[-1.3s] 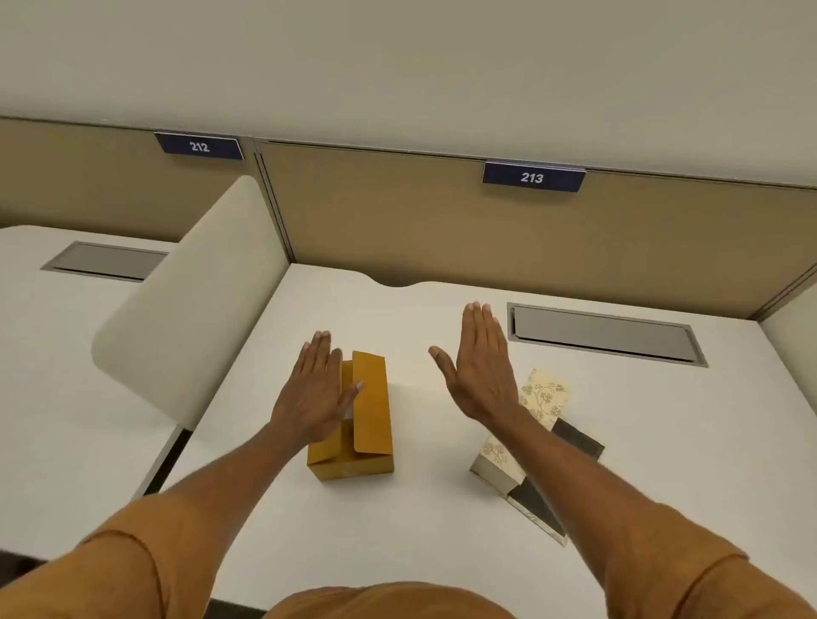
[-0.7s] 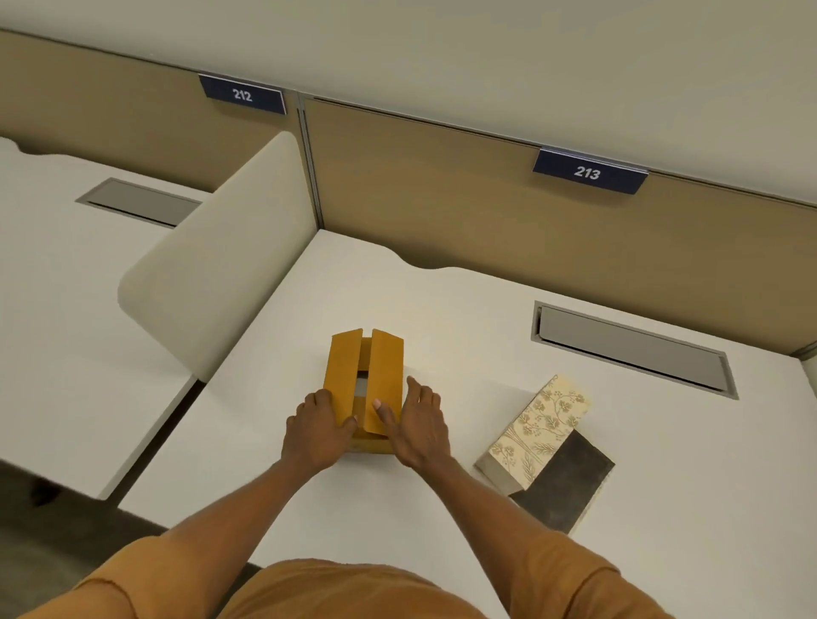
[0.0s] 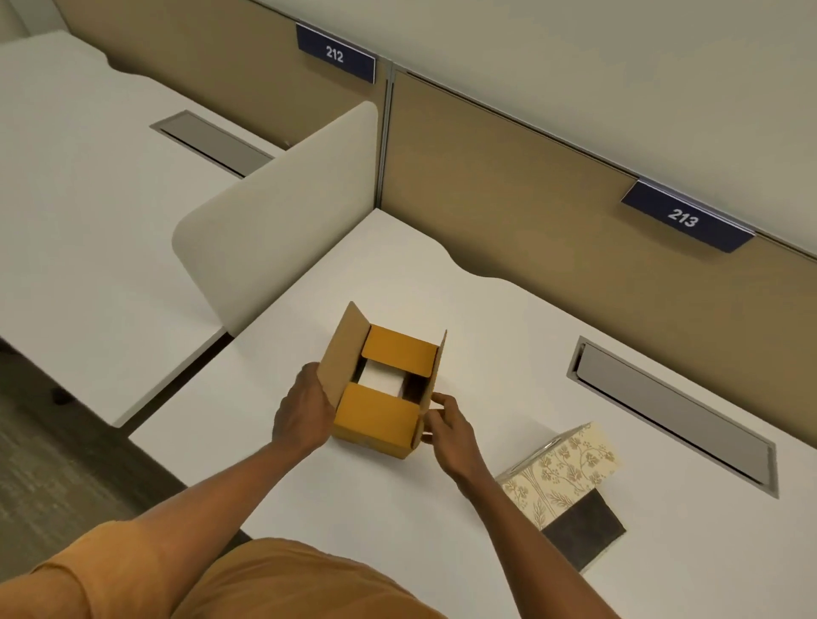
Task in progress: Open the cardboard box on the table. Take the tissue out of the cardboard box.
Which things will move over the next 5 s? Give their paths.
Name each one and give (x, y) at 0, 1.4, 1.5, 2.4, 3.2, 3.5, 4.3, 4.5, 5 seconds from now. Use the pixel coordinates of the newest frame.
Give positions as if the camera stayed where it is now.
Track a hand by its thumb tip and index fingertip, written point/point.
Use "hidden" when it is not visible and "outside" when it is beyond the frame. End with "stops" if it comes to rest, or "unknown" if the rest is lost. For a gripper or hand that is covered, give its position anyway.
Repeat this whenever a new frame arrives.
left hand: (321, 392)/(316, 372) (352, 388)/(335, 367) (350, 405)/(333, 378) (365, 446)/(334, 378) (367, 443)/(336, 377) stops
right hand: (430, 408)/(430, 396) (429, 399)/(423, 390) (430, 391)/(420, 376) (416, 340)/(432, 326) (368, 375)/(394, 388) (369, 374)/(392, 391) (389, 371)/(406, 402) (388, 368)/(409, 399) (379, 366)/(383, 391)

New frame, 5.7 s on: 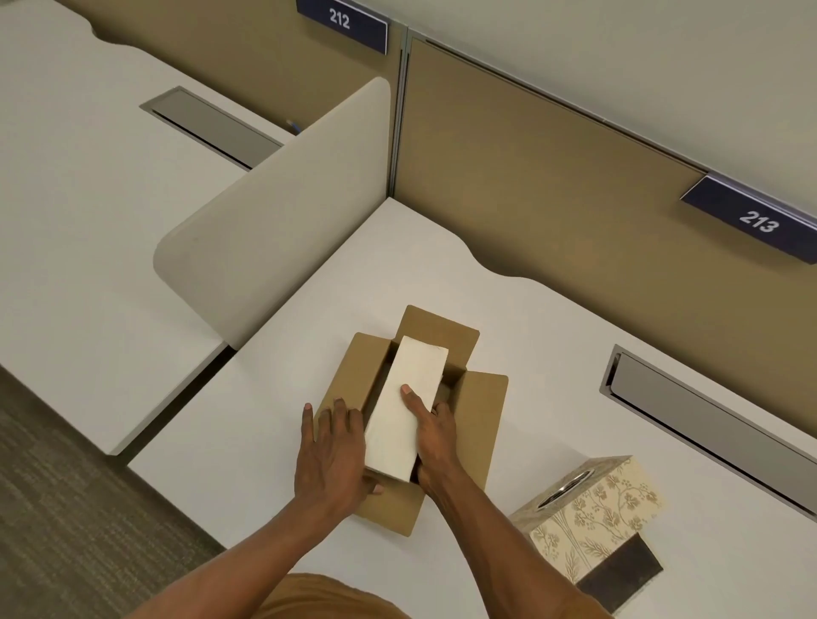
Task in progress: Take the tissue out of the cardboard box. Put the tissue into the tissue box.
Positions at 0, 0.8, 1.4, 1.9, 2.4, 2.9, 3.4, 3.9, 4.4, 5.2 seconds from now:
stack of white tissues: (405, 408) (470, 494) (543, 566) outside outside outside outside outside outside outside
cream floral tissue box: (591, 523) (591, 523) (591, 523) (591, 523) (591, 523) (591, 523) (591, 523) (591, 523) (575, 517) (569, 516)
left hand: (387, 484)/(352, 410) (417, 415)/(429, 424) (504, 526)/(494, 458) (518, 569)/(514, 504) (514, 586)/(506, 515) outside/(533, 517) outside/(565, 587) outside/(590, 618) (576, 586)/(562, 562) (575, 565)/(575, 509)
right hand: (402, 391)/(413, 401) (486, 446)/(471, 435) (539, 486)/(513, 468) (606, 465)/(577, 473) (571, 556)/(564, 533) (582, 556)/(579, 539) (631, 607)/(599, 575) outside/(683, 597) (687, 597)/(673, 587) (628, 551)/(625, 557)

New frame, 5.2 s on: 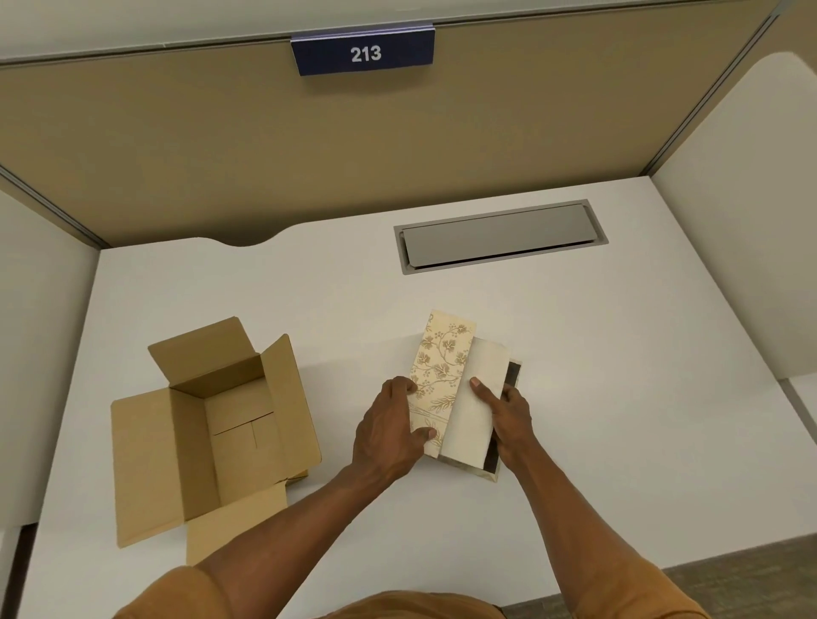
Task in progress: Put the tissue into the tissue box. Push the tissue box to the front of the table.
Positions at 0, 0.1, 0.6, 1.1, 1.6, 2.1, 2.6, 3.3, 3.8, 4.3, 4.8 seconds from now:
stack of white tissues: (474, 403) (475, 403) (484, 405) (485, 406) (489, 408) (497, 399) (506, 389) (506, 389) (506, 389) (506, 395) (490, 386)
cream floral tissue box: (444, 385) (444, 386) (453, 387) (452, 387) (457, 390) (463, 393) (470, 396) (482, 401) (490, 404) (485, 400) (474, 389)
left hand: (433, 429)/(410, 388) (433, 429)/(411, 387) (446, 434)/(425, 389) (448, 437)/(428, 390) (458, 441)/(438, 389) (467, 452)/(451, 396) (487, 475)/(474, 405) (510, 485)/(492, 410) (479, 478)/(489, 419) (477, 481)/(475, 434) (466, 474)/(460, 435)
right hand: (469, 382)/(483, 384) (468, 382)/(482, 383) (472, 394)/(480, 387) (470, 395)/(479, 384) (471, 391)/(484, 383) (480, 395)/(488, 384) (502, 414)/(498, 398) (517, 426)/(509, 410) (533, 412)/(512, 415) (533, 385)/(557, 365) (514, 372)/(522, 343)

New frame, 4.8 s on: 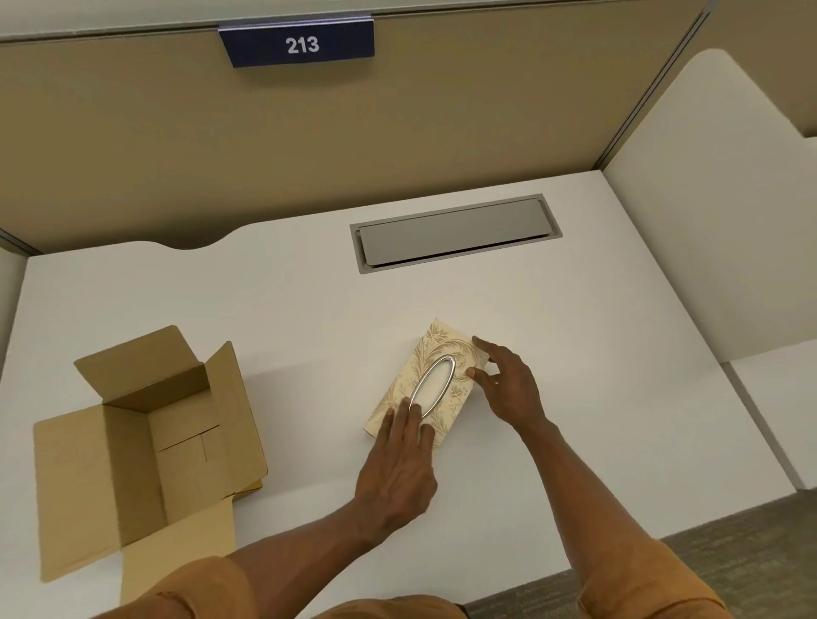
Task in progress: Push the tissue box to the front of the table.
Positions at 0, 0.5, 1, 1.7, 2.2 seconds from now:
stack of white tissues: (433, 387) (398, 368) (387, 316) (378, 280) (379, 283)
cream floral tissue box: (430, 388) (401, 371) (390, 323) (379, 287) (379, 288)
left hand: (422, 475)/(417, 436) (334, 437)/(372, 387) (336, 357)/(360, 325) (330, 320)/(344, 291) (339, 336)/(336, 294)
right hand: (470, 369)/(477, 340) (446, 380)/(463, 350) (435, 336)/(441, 317) (423, 297)/(428, 277) (411, 313)/(429, 278)

